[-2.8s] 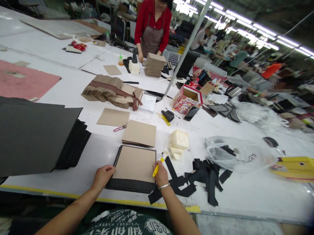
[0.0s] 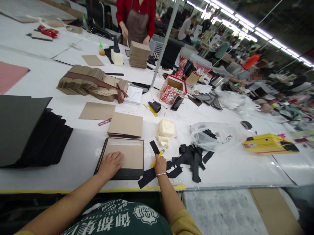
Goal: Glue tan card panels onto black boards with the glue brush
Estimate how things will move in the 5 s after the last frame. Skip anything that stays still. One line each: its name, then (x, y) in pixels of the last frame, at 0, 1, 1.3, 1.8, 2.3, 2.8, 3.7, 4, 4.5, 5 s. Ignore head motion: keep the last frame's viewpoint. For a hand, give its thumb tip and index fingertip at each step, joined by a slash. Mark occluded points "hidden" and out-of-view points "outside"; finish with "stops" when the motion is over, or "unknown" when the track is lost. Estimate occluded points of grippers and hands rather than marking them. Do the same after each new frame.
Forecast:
yellow glue brush: (159, 156) (144, 160) (139, 159) (144, 145) (149, 146) (148, 144) (143, 141) (143, 141) (148, 143) (143, 150)
black strip: (156, 149) (133, 158) (124, 164) (117, 147) (123, 144) (124, 142) (122, 139) (123, 139) (122, 139) (123, 144)
left hand: (120, 163)/(123, 157) (137, 171)/(139, 148) (121, 162)/(123, 164) (108, 149)/(109, 148) (111, 145)/(113, 146) (112, 143)/(111, 143) (111, 139)/(108, 144) (111, 140)/(109, 144) (109, 141)/(108, 136) (110, 152)/(108, 141)
right hand: (158, 160)/(156, 158) (142, 167)/(138, 159) (134, 167)/(134, 158) (138, 145)/(141, 144) (145, 142)/(146, 144) (142, 144)/(145, 140) (139, 140)/(140, 138) (140, 141)/(141, 138) (145, 144)/(144, 139) (142, 152)/(141, 146)

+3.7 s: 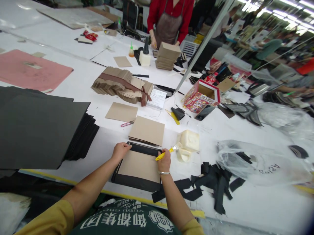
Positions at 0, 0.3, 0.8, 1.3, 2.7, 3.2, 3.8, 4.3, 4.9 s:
yellow glue brush: (164, 154) (164, 154) (169, 158) (163, 164) (114, 168) (161, 173) (199, 167) (194, 172) (143, 131)
black strip: (144, 150) (146, 150) (146, 151) (146, 157) (146, 157) hidden hidden hidden hidden
black board: (39, 131) (39, 131) (39, 131) (39, 131) outside (136, 167) (137, 166) stops
left hand: (132, 146)/(129, 150) (132, 146)/(129, 150) (131, 148)/(130, 142) (130, 159)/(130, 147) (37, 192)/(50, 180) (133, 195)/(139, 189) (135, 188)/(142, 183) (146, 162)/(147, 157) (150, 150)/(151, 141)
right hand: (160, 153)/(162, 150) (161, 153)/(162, 150) (167, 158)/(166, 152) (162, 165)/(161, 159) (97, 172)/(107, 162) (159, 172)/(160, 170) (196, 164)/(193, 163) (192, 169)/(190, 167) (140, 129)/(140, 130)

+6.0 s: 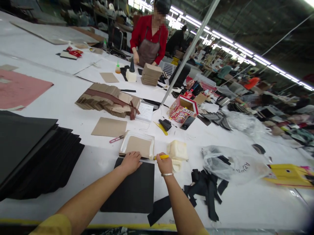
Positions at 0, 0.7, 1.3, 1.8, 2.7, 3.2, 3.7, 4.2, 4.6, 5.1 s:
yellow glue brush: (161, 157) (158, 153) (156, 156) (149, 148) (192, 192) (172, 197) (159, 190) (157, 189) (157, 188) (155, 186)
tan card panel: (138, 146) (138, 146) (138, 146) (140, 143) (161, 178) (139, 187) (132, 183) stops
left hand: (140, 161)/(141, 155) (118, 152)/(121, 151) (119, 152)/(121, 150) (126, 151)/(125, 152) (137, 164)/(137, 162) (118, 180)/(117, 182) (113, 176)/(111, 181) (114, 176)/(111, 180) (114, 176)/(112, 180) (112, 176)/(109, 179)
right hand: (159, 156)/(158, 159) (158, 157)/(157, 151) (156, 159)/(155, 154) (144, 149)/(148, 146) (179, 186)/(186, 185) (164, 193)/(167, 191) (153, 187)/(156, 186) (154, 187)/(155, 185) (154, 187)/(155, 184) (152, 186)/(153, 182)

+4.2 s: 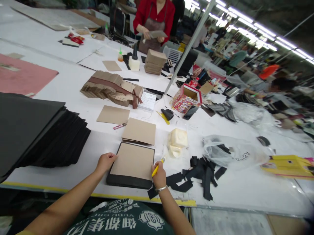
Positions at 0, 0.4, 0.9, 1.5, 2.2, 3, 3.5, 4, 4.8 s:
yellow glue brush: (157, 168) (158, 168) (156, 166) (155, 168) (142, 148) (174, 181) (166, 188) (180, 191) (164, 175)
black strip: (184, 187) (184, 187) (184, 187) (184, 187) (184, 187) (184, 187) (184, 187) (193, 194) (150, 173)
left hand: (119, 155)/(117, 159) (119, 155)/(117, 159) (118, 156)/(115, 158) (118, 157)/(114, 159) (133, 172)/(136, 163) (141, 177)/(144, 167) (143, 178)/(144, 167) (143, 178)/(144, 167) (142, 166)/(140, 170)
right hand: (154, 166)/(156, 165) (155, 167)/(156, 164) (153, 166)/(154, 163) (153, 168)/(154, 166) (140, 144)/(137, 146) (169, 178)/(168, 173) (161, 190)/(161, 187) (176, 190)/(179, 187) (157, 175)/(159, 171)

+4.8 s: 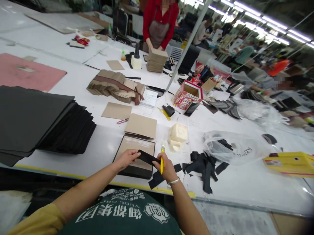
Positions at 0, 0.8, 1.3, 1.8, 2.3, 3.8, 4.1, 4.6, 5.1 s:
yellow glue brush: (162, 162) (155, 144) (155, 144) (155, 143) (146, 151) (132, 149) (156, 160) (162, 135) (138, 114)
black strip: (148, 158) (138, 142) (138, 141) (138, 140) (137, 140) (137, 140) hidden hidden hidden
black board: (29, 117) (29, 117) (29, 117) (29, 117) (29, 117) (97, 139) (136, 156) (137, 157) (134, 162)
left hand: (141, 154)/(140, 158) (125, 138)/(122, 143) (127, 138)/(122, 143) (126, 138)/(122, 141) (129, 150)/(126, 142) (107, 176)/(118, 169) (126, 172)/(130, 170) (146, 151)/(147, 144) (148, 140)/(147, 133)
right hand: (155, 162)/(157, 159) (151, 143)/(154, 141) (152, 143)/(155, 141) (152, 143)/(155, 140) (148, 153)/(145, 148) (123, 150)/(128, 148) (152, 159)/(154, 158) (159, 133)/(157, 132) (136, 114)/(136, 115)

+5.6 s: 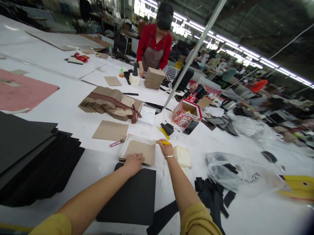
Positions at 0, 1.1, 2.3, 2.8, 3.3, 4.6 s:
yellow glue brush: (162, 142) (163, 179) (160, 200) (160, 197) (158, 195) (131, 173)
tan card panel: (139, 150) (137, 147) (131, 193) (131, 190) (131, 189) (131, 193)
left hand: (143, 166)/(145, 159) (134, 158)/(135, 155) (105, 202)/(100, 211) (107, 198)/(100, 207) (108, 198)/(100, 206) (132, 208)/(135, 192)
right hand: (159, 141)/(158, 142) (160, 177)/(159, 174) (154, 196)/(156, 195) (154, 194)/(155, 192) (155, 194)/(156, 191) (129, 169)/(128, 171)

